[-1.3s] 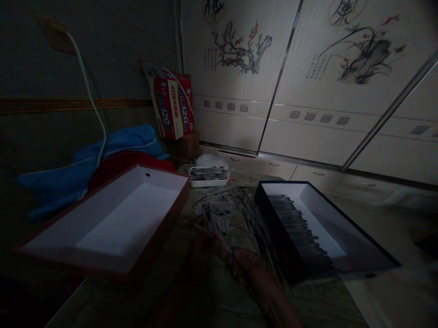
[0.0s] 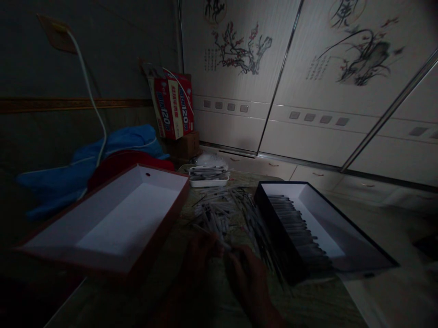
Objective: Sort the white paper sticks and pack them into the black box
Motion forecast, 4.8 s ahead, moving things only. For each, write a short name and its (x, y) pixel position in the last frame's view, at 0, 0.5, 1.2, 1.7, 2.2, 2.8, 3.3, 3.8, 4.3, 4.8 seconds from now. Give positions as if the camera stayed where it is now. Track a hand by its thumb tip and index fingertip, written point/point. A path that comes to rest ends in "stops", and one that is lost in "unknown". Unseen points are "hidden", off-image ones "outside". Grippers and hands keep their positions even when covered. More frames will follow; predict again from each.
white pen-like stick: (216, 240) (216, 239) (217, 240) (216, 239) (216, 238) (215, 238) (215, 238) (217, 242) (236, 256) (269, 273)
left hand: (218, 234)/(216, 239) (218, 234)/(216, 239) (220, 236)/(218, 238) (219, 235)/(217, 237) (219, 236)/(218, 238) (218, 236)/(217, 238) (218, 236)/(217, 238) (220, 240)/(219, 241) (228, 250)/(229, 246) (241, 251)/(244, 252)
right hand: (232, 258)/(229, 253) (232, 255)/(231, 260) (237, 249)/(234, 265) (234, 252)/(232, 260) (234, 252)/(231, 262) (235, 252)/(230, 258) (233, 253)/(231, 260) (237, 247)/(231, 269) (243, 268)/(235, 256) (274, 284)/(264, 268)

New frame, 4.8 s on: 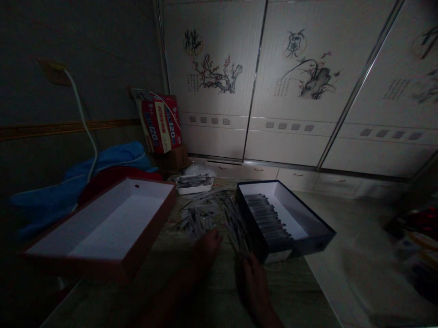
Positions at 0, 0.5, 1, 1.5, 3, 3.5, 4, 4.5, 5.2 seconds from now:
white pen-like stick: (242, 256) (221, 257) (222, 259) (219, 255) (221, 253) (273, 207) (258, 199) hidden hidden
left hand: (220, 242)/(223, 243) (211, 241)/(213, 236) (215, 243)/(216, 239) unknown
right hand: (245, 262)/(239, 254) (231, 273)/(228, 278) (231, 272)/(229, 279) (231, 268)/(228, 270) (228, 260)/(227, 274) (282, 209)/(278, 210) (270, 202)/(265, 201) (230, 228)/(230, 216) (219, 240)/(211, 234)

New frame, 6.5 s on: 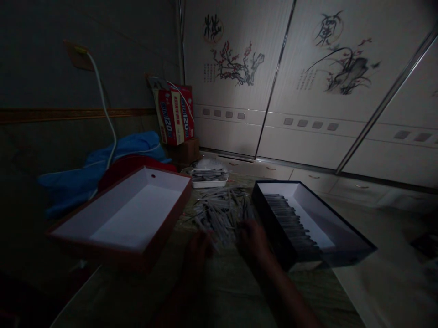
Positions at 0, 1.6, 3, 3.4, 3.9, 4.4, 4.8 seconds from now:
white pen-like stick: (207, 233) (216, 246) (207, 236) (208, 235) (208, 235) (213, 236) (217, 237)
left hand: (211, 234)/(213, 233) (214, 242)/(211, 239) (207, 231)/(206, 234) (208, 232)/(207, 234) (208, 231)/(208, 233) (212, 234)/(212, 235) (216, 236)/(216, 236)
right hand: (242, 229)/(239, 227) (233, 259)/(228, 256) (230, 209)/(228, 210) (231, 210)/(229, 211) (220, 211)/(222, 206) (239, 239)/(237, 237) (234, 247)/(233, 244)

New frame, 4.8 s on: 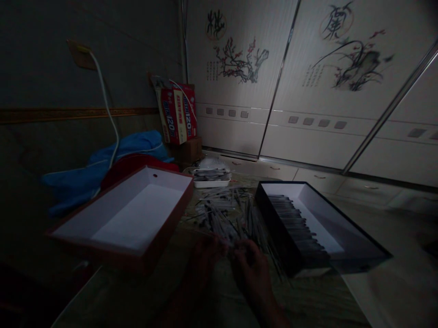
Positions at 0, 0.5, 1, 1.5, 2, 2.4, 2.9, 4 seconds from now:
white pen-like stick: (219, 240) (219, 240) (219, 240) (219, 241) (220, 243) (220, 243) (219, 241) (250, 238)
left hand: (218, 239)/(218, 238) (220, 238)/(220, 240) (222, 239)/(222, 241) (223, 239)/(222, 242) (223, 240)/(222, 243) (223, 240)/(222, 243) (221, 239)/(221, 242) (201, 231)/(210, 224)
right hand: (236, 251)/(236, 247) (236, 251)/(235, 249) (237, 252)/(232, 254) (237, 253)/(233, 260) (238, 253)/(235, 262) (237, 255)/(234, 263) (238, 254)/(234, 261) (254, 244)/(251, 242)

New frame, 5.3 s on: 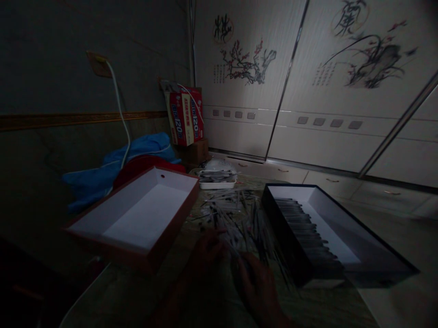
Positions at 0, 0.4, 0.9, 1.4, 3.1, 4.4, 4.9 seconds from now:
left hand: (225, 242)/(225, 232) (215, 233)/(216, 232) (221, 233)/(221, 233) (222, 237)/(227, 241) (200, 231)/(205, 229) (223, 240)/(225, 235) (215, 233)/(218, 236)
right hand: (242, 262)/(235, 257) (238, 265)/(232, 263) (234, 266)/(230, 267) (236, 269)/(234, 276) unknown

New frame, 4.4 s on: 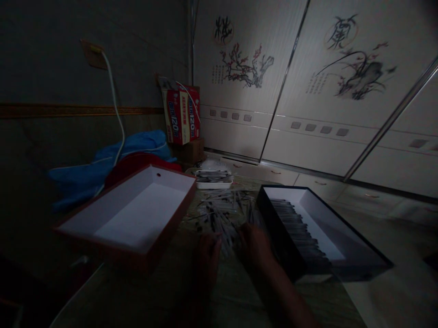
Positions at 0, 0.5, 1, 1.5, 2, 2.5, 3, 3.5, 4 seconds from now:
thin refill stick: hidden (244, 221) (253, 233) (273, 250) (247, 246) hidden hidden hidden hidden
left hand: (221, 240)/(222, 235) (213, 233)/(216, 236) (215, 234)/(214, 236) (213, 237)/(212, 236) (215, 237)/(214, 238) (207, 238)/(205, 234) (209, 237)/(208, 235) (216, 236)/(214, 236) (223, 238)/(220, 237)
right hand: (242, 234)/(241, 235) (236, 230)/(238, 232) (248, 234)/(249, 239) (253, 245)/(253, 248) (242, 248)/(244, 240) (241, 221)/(236, 221) (224, 214)/(225, 209) (246, 242)/(244, 240) (244, 250)/(243, 246)

